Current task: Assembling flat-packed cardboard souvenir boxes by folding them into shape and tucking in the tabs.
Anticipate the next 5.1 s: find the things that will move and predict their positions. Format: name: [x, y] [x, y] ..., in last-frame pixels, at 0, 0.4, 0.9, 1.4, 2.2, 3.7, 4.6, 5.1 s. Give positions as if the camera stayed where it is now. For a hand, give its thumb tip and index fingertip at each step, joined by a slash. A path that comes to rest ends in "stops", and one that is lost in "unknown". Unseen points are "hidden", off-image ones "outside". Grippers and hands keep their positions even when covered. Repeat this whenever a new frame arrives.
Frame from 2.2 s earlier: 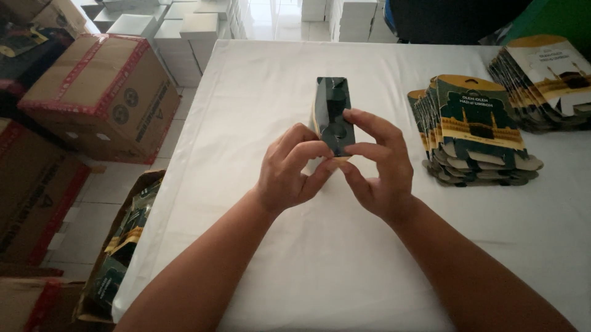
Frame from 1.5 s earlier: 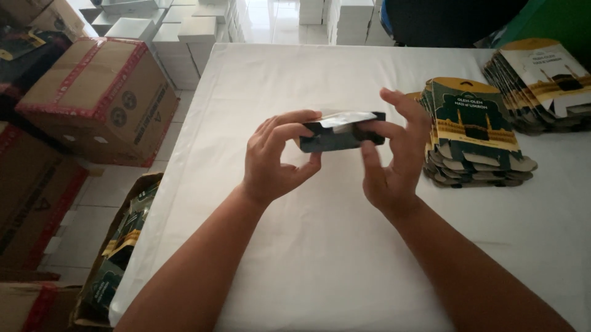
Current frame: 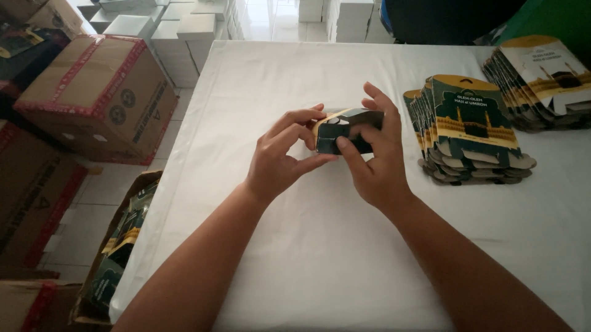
green and gold cardboard souvenir box: [347, 132] [343, 129] [325, 132] [325, 135] [324, 116] [332, 142] [333, 136] [333, 121]
left hand: [334, 157]/[315, 148] [336, 149]/[323, 138] [328, 143]/[329, 129] [334, 152]/[331, 140] [314, 127]/[280, 88] [351, 176]/[329, 118] [354, 174]/[331, 111] [339, 167]/[289, 85]
right hand: [340, 138]/[351, 148] [343, 138]/[343, 142] [339, 143]/[339, 125] [336, 142]/[336, 126] [342, 142]/[366, 109] [343, 144]/[362, 110] [348, 140]/[363, 110] [344, 142]/[367, 106]

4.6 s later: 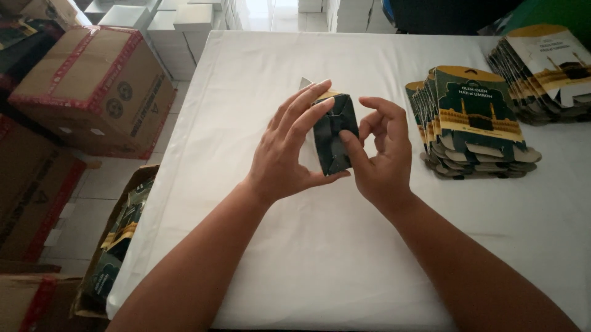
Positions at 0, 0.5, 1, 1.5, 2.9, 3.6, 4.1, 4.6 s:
green and gold cardboard souvenir box: [332, 129] [333, 113] [338, 141] [337, 129] [316, 118] [327, 127] [324, 129] [323, 133]
left hand: [354, 169]/[331, 103] [338, 162]/[286, 77] [339, 184]/[322, 121] [342, 170]/[321, 113] [344, 158]/[297, 80] [322, 153]/[317, 92] [332, 157]/[313, 94] [295, 116]/[299, 101]
right hand: [348, 134]/[363, 103] [344, 136]/[367, 98] [339, 170]/[365, 113] [340, 154]/[362, 121] [352, 128]/[351, 92] [366, 133]/[368, 129] [359, 134]/[360, 124] [349, 131]/[371, 109]

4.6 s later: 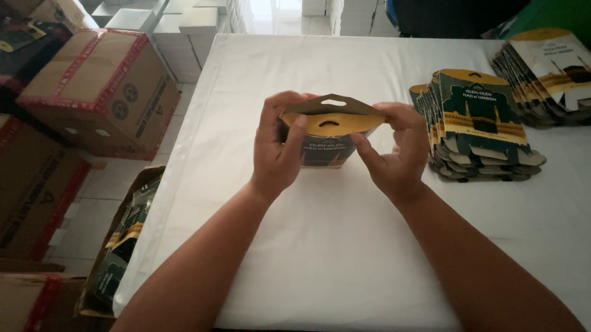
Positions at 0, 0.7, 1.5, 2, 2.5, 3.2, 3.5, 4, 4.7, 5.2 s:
green and gold cardboard souvenir box: [329, 135] [331, 143] [329, 133] [330, 122] [302, 122] [125, 224] stops
green and gold cardboard souvenir box: [481, 115] [481, 115] [481, 115] [481, 115] [481, 115] [481, 115] [481, 115] [481, 115] [473, 117] [322, 118]
left hand: [302, 118]/[306, 102] [325, 130]/[303, 136] [305, 121]/[303, 89] [310, 127]/[292, 75] [294, 148]/[280, 100] [99, 199]/[72, 183] [151, 151]/[139, 130] [327, 145]/[322, 119] [324, 151]/[319, 134] [277, 120]/[291, 116]
right hand: [354, 133]/[376, 111] [355, 143]/[354, 129] [374, 122]/[394, 81] [362, 119]/[351, 107] [327, 147]/[330, 147] [328, 168]/[325, 152] [329, 168]/[325, 152] [344, 141]/[354, 126] [500, 110]/[505, 103] [353, 126]/[352, 122]

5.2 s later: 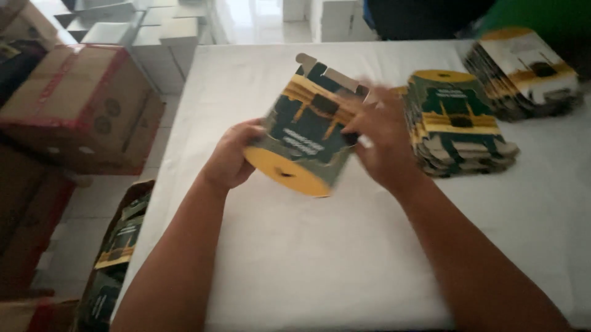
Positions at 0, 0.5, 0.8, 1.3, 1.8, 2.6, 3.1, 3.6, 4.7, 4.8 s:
green and gold cardboard souvenir box: [309, 127] [314, 105] [309, 116] [313, 122] [316, 139] [317, 128] [321, 128] [320, 130] stops
left hand: [266, 130]/[280, 124] [309, 145]/[287, 104] [333, 178]/[290, 94] [339, 168]/[271, 95] [305, 151]/[308, 138] [328, 173]/[336, 147] [323, 169]/[324, 156] [314, 180]/[299, 136] [327, 183]/[327, 168] [324, 180]/[325, 167]
right hand: [340, 131]/[339, 128] [332, 138]/[342, 99] [318, 179]/[312, 117] [336, 145]/[340, 114] [341, 149]/[330, 134] [330, 166]/[341, 143] [326, 165]/[330, 154] [313, 194]/[332, 155] [334, 172]/[345, 151] [331, 172]/[353, 147]

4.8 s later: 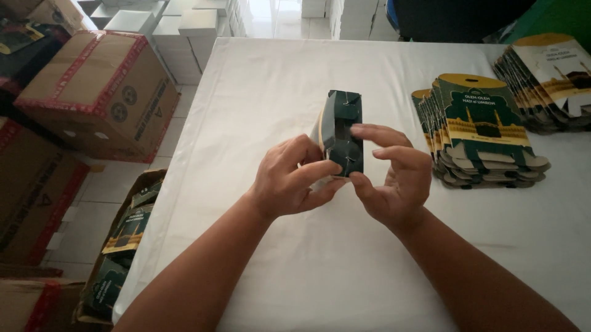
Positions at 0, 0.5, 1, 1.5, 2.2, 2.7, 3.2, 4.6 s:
green and gold cardboard souvenir box: [342, 135] [343, 133] [342, 126] [342, 133] [349, 141] [348, 139] [334, 139] [323, 127]
left hand: [339, 183]/[341, 170] [337, 177]/[340, 174] [340, 173]/[331, 155] [331, 146]/[315, 118] [338, 160]/[336, 128] [337, 153]/[336, 128] [335, 152]/[338, 137] [305, 127]/[276, 102]
right hand: [348, 176]/[373, 151] [348, 175]/[359, 166] [347, 176]/[345, 163] [380, 158]/[374, 137] [347, 141]/[349, 143] [350, 145]/[352, 152] [350, 145]/[351, 131] [338, 159]/[378, 112]

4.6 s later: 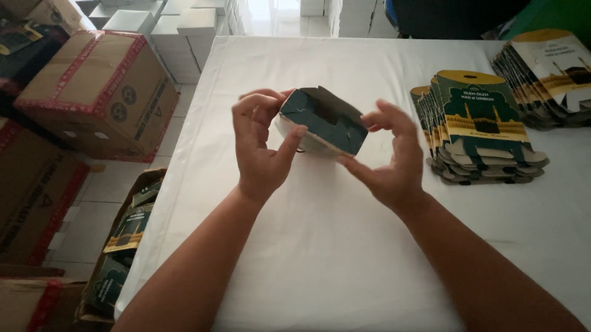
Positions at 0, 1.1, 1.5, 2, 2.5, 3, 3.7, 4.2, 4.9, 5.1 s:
green and gold cardboard souvenir box: [321, 124] [348, 143] [346, 145] [350, 140] [347, 139] [342, 120] [340, 140] [343, 134] [343, 89] [331, 130]
left hand: [304, 125]/[275, 99] [352, 189]/[345, 149] [352, 186]/[340, 146] [356, 180]/[351, 141] [354, 176]/[346, 138] [345, 168]/[310, 95] [346, 192]/[329, 148] [332, 151]/[323, 121] [304, 117]/[288, 90] [322, 132]/[295, 88]
right hand: [337, 156]/[376, 109] [351, 154]/[378, 108] [354, 152]/[382, 105] [365, 138]/[385, 102] [358, 138]/[383, 99] [351, 141]/[383, 105] [338, 182]/[371, 150] [338, 160]/[370, 125] [366, 130]/[397, 92] [355, 134]/[377, 97]

